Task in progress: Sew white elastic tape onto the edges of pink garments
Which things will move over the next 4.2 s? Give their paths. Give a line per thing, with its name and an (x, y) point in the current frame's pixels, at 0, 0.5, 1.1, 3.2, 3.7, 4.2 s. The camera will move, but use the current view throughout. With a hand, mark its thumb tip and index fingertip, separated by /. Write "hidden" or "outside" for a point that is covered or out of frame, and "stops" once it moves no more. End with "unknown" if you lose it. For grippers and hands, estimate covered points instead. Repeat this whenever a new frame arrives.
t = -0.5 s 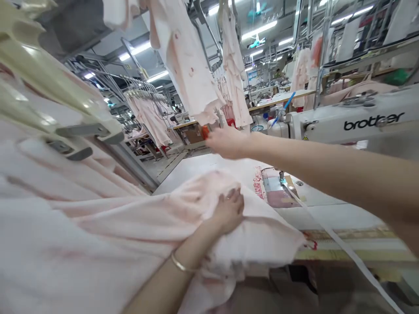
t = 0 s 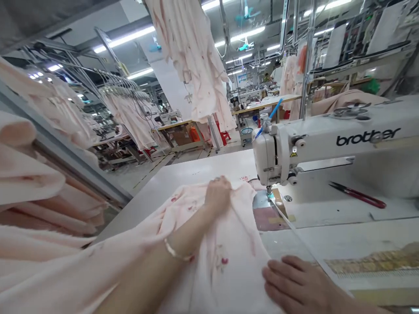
pink printed garment: (190, 244) (209, 223) (216, 207) (219, 201) (222, 203) (223, 198)
white elastic tape: (301, 242) (301, 242) (279, 230) (283, 230) (284, 231) (281, 228)
left hand: (231, 193)/(229, 192) (270, 236)/(269, 208) (273, 229)/(275, 205) (247, 206)/(252, 191) unknown

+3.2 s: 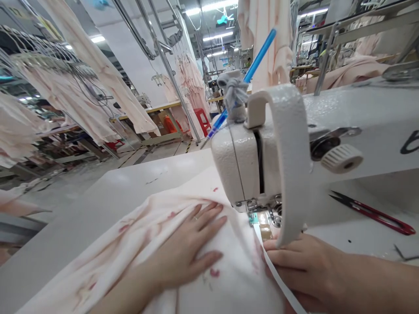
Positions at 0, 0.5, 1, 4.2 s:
pink printed garment: (164, 253) (168, 258) (172, 247) (107, 270)
white elastic tape: (274, 272) (276, 276) (271, 270) (279, 263)
right hand: (282, 286)/(285, 291) (279, 293)/(279, 291) (279, 288)/(276, 285) unknown

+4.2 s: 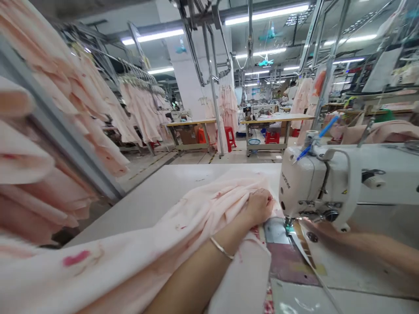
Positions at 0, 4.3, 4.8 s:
pink printed garment: hidden outside (200, 303)
left hand: (275, 200)/(273, 200) (229, 198)/(222, 192) (277, 310)/(291, 284)

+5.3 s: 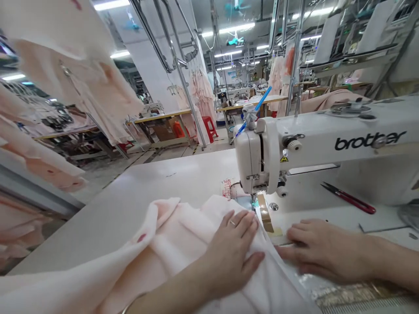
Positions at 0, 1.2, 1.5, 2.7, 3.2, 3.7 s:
pink printed garment: (177, 253) (196, 215) (196, 214) (199, 214) stops
white elastic tape: (275, 249) (259, 221) (260, 222) (261, 224) stops
left hand: (263, 256)/(262, 226) (254, 238)/(259, 214) (244, 223)/(252, 210) (242, 243)/(250, 221) (234, 246)/(245, 233) (240, 239)/(256, 237)
right hand: (298, 268)/(275, 254) (272, 245)/(264, 236) (271, 242)/(270, 240) (271, 243)/(265, 234) (271, 241)/(269, 236) (269, 242)/(269, 238)

